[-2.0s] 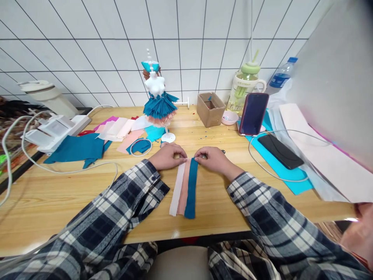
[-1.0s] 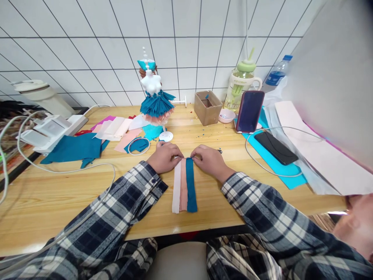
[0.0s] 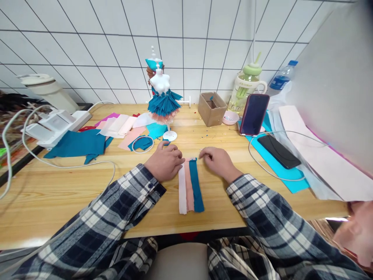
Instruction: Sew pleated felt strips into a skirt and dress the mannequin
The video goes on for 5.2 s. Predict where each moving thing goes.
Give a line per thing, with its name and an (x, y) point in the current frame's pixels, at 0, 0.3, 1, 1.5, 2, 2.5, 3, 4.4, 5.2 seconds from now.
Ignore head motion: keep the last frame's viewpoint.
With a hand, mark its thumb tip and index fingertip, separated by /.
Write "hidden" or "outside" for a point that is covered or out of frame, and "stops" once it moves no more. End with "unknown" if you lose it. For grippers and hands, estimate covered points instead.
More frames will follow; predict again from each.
pink, peach and teal layered felt strip: (190, 185) (189, 187) (189, 189) (195, 138) (190, 148) stops
left hand: (182, 165)/(185, 165) (185, 162)/(182, 166) (188, 161)/(184, 163) (184, 161)/(182, 147) (190, 167)/(188, 167) (188, 165)/(187, 166) (187, 165)/(186, 165) (188, 164)/(186, 159) (188, 165)/(187, 168)
right hand: (206, 156)/(198, 156) (193, 158)/(194, 158) (193, 161)/(191, 158) (202, 152)/(201, 153) (199, 165)/(198, 166) (198, 165)/(197, 165) (199, 164)/(198, 166) (201, 162)/(203, 159) (200, 168)/(199, 165)

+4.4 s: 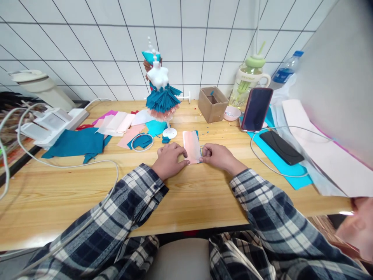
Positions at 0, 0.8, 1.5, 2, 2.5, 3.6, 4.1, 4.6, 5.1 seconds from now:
pink, peach and teal layered felt strip: (192, 147) (191, 147) (191, 148) (191, 148) (191, 148) (191, 146) (201, 153) (201, 183) (202, 184)
left hand: (189, 162)/(187, 157) (189, 163)/(188, 165) (190, 163)/(188, 166) (187, 164)/(186, 166) (188, 164)/(186, 166) (189, 161)/(186, 161) (191, 164)/(194, 164) (185, 154)/(182, 155) (190, 159)/(188, 157)
right hand: (202, 160)/(204, 156) (201, 166)/(200, 162) (204, 164)/(202, 165) (202, 167)/(200, 163) (203, 164)/(202, 164) (201, 164)/(199, 159) (216, 146)/(214, 146) (203, 160)/(201, 149) (203, 156)/(201, 155)

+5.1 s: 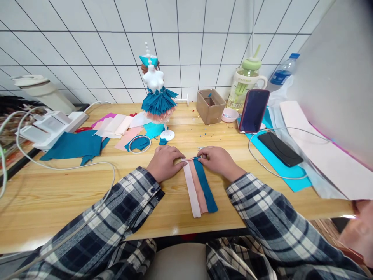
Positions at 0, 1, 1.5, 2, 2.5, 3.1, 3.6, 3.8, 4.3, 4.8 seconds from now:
pink, peach and teal layered felt strip: (199, 187) (196, 186) (196, 186) (189, 189) (189, 188) (189, 189) (190, 187) (191, 186) (185, 151) (184, 151)
left hand: (187, 162)/(185, 159) (158, 148)/(157, 148) (166, 153)/(167, 146) (181, 163)/(183, 162) (185, 165)/(186, 161) (181, 163)/(183, 162) (185, 163)/(186, 157) (184, 161)/(184, 162) (170, 146)/(160, 128) (190, 179)/(187, 174)
right hand: (200, 159)/(198, 157) (201, 156)/(200, 154) (201, 158)/(199, 157) (190, 163)/(188, 155) (189, 162)/(189, 162) (188, 165)/(186, 153) (190, 159)/(190, 161) (190, 160)/(189, 156) (198, 154)/(196, 154) (197, 170)/(193, 170)

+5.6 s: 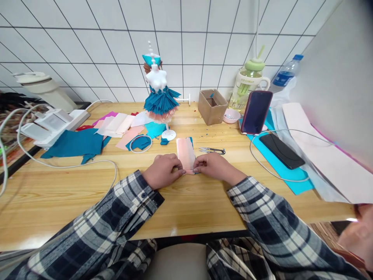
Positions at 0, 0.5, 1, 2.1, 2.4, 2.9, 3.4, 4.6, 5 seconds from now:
pink, peach and teal layered felt strip: (186, 154) (186, 153) (186, 153) (219, 207) (194, 188) (192, 185) (193, 184) (197, 183) (196, 183)
left hand: (185, 172)/(180, 172) (185, 171)/(186, 170) (184, 172)/(186, 174) (163, 139)/(177, 145) (190, 160)/(191, 157) (189, 161)/(189, 162) (183, 161)/(185, 161) (191, 160)/(190, 160) (190, 160)/(189, 161)
right hand: (195, 170)/(195, 170) (194, 170)/(199, 169) (194, 173)/(192, 170) (203, 170)/(201, 170) (198, 162)/(196, 162) (197, 162)/(195, 160) (196, 160)/(196, 159) (196, 159)/(195, 159) (196, 160)/(194, 154)

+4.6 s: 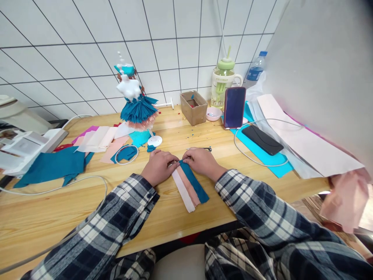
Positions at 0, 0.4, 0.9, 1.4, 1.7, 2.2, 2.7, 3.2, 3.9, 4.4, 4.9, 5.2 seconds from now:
thin white tape roll: (126, 154) (126, 154) (126, 154) (126, 154) (126, 154) (126, 154) (126, 154) (126, 154) (126, 154) (127, 154) (147, 147) (164, 142)
left hand: (179, 163)/(178, 163) (178, 163)/(178, 164) (175, 163)/(175, 164) (174, 164)/(176, 162) (172, 164)/(175, 163) (173, 165)/(175, 167) (174, 168)/(177, 168) (176, 167)/(175, 165) (161, 155)/(161, 155) (129, 162)/(127, 163) unknown
right hand: (184, 161)/(184, 161) (184, 162)/(181, 157) (186, 161)/(184, 161) (189, 160)/(185, 160) (187, 160)/(183, 158) (188, 161)/(185, 163) (194, 162)/(185, 164) (188, 162)/(184, 160) (192, 152)/(189, 150) (196, 147)/(193, 147) (191, 147)/(187, 144) (181, 138)/(174, 136)

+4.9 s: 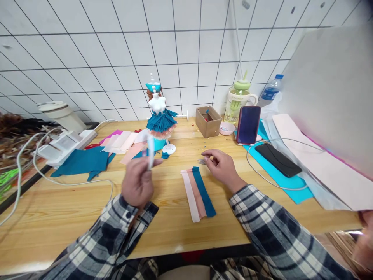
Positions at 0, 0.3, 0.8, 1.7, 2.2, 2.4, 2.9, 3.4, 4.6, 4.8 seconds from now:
thin white tape roll: (165, 154) (181, 151) (183, 155) (183, 161) (183, 167) (182, 168) (146, 156) stops
right hand: (205, 158)/(201, 156) (198, 149)/(191, 147) (190, 163)/(191, 156) (191, 164)/(189, 165) (191, 170)/(189, 174) (194, 164)/(195, 168) (192, 161)/(192, 162) (187, 167)/(189, 167) (190, 167)/(189, 167) (190, 168)/(190, 169)

